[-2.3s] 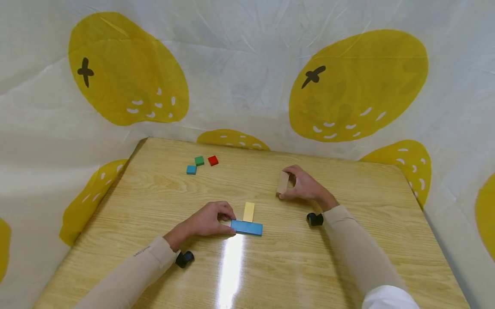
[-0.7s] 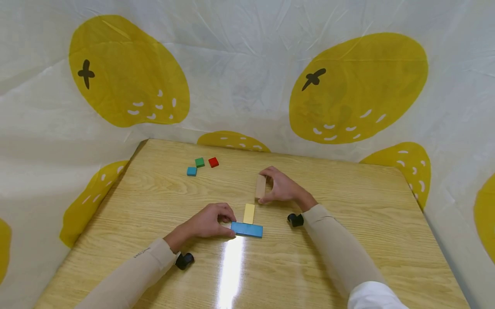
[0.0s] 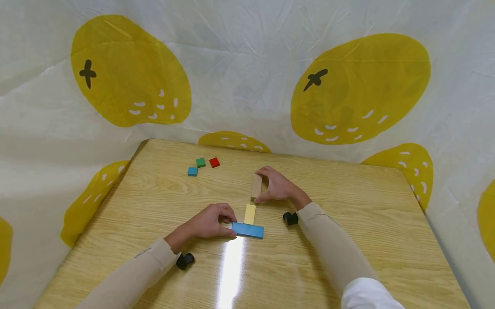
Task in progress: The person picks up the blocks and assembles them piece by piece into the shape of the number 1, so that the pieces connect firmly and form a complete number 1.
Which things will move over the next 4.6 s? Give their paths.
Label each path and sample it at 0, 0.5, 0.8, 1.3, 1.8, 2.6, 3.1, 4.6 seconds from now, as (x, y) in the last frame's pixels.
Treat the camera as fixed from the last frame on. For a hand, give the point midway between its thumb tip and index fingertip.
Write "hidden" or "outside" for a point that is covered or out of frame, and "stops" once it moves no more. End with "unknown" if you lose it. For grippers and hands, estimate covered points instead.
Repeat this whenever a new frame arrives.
long natural wood block: (256, 186) (255, 187) (255, 187) (254, 185) (254, 186) (253, 189) (253, 191) (250, 195)

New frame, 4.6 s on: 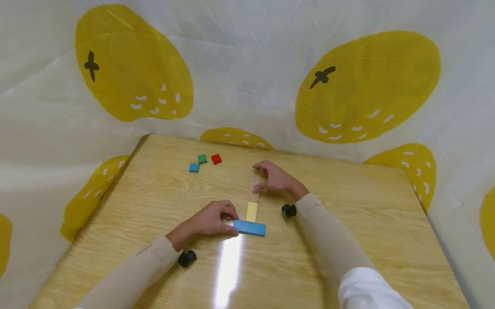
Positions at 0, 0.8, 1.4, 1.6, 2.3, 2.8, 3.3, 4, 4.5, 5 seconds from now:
small red square block: (217, 159) (217, 159) (217, 159) (217, 159) (216, 158) (217, 159) (218, 158) (223, 158) (231, 157) (238, 158)
right hand: (258, 178) (248, 168) (232, 161) (227, 158) (220, 159) (220, 160) (222, 160) (228, 159) (237, 159) (243, 160)

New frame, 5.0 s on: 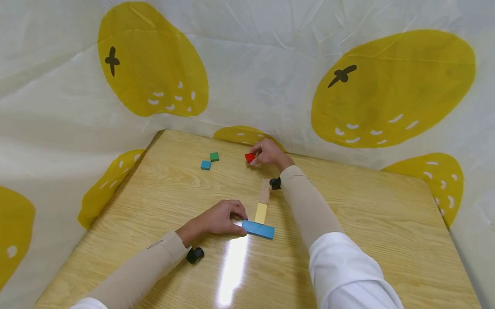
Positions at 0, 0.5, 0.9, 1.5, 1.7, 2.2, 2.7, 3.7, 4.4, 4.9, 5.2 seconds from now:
small red square block: (250, 157) (254, 159) (259, 161) (266, 165) (267, 166) (270, 169) (270, 170) (271, 172) stops
right hand: (255, 159) (259, 161) (264, 163) (271, 167) (273, 167) (275, 171) (276, 172) (277, 174) stops

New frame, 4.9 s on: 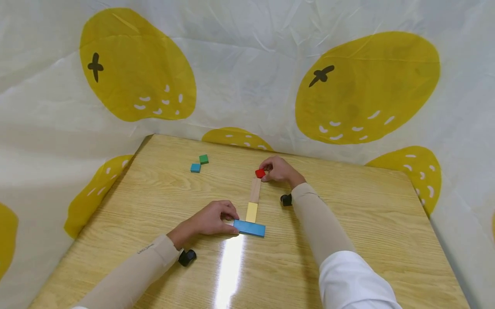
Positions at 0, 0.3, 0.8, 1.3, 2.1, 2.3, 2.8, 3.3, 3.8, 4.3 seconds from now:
small blue square block: (196, 167) (196, 167) (196, 167) (196, 167) (196, 167) (196, 165) (196, 167) (203, 169) (216, 168) (229, 167)
left hand: (244, 229) (244, 229) (244, 228) (235, 211) (204, 173) (198, 167) (199, 169) (206, 171) (218, 170) (231, 170)

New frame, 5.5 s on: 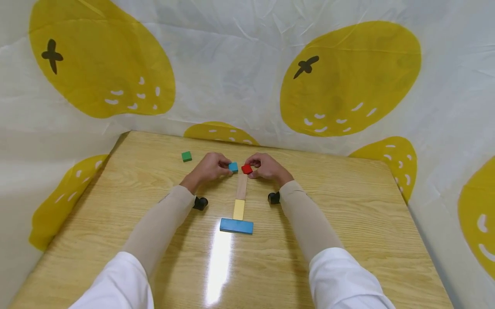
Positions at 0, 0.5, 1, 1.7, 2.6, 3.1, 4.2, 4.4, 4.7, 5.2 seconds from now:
left hand: (237, 168) (239, 169) (240, 170) (240, 171) (238, 168) (212, 156) (187, 157) (188, 157) stops

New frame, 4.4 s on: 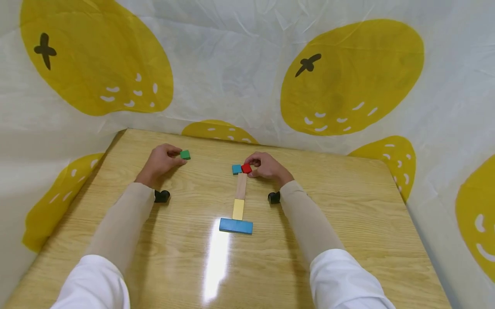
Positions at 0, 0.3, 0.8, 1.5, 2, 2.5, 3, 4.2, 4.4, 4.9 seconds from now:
small green square block: (185, 154) (185, 155) (187, 157) (188, 160) (191, 162) (198, 164) (205, 165) (216, 170) (219, 171) (225, 172)
left hand: (187, 156) (188, 156) (190, 158) (190, 162) (194, 163) (201, 165) (208, 167) (221, 173) (223, 173) (229, 174)

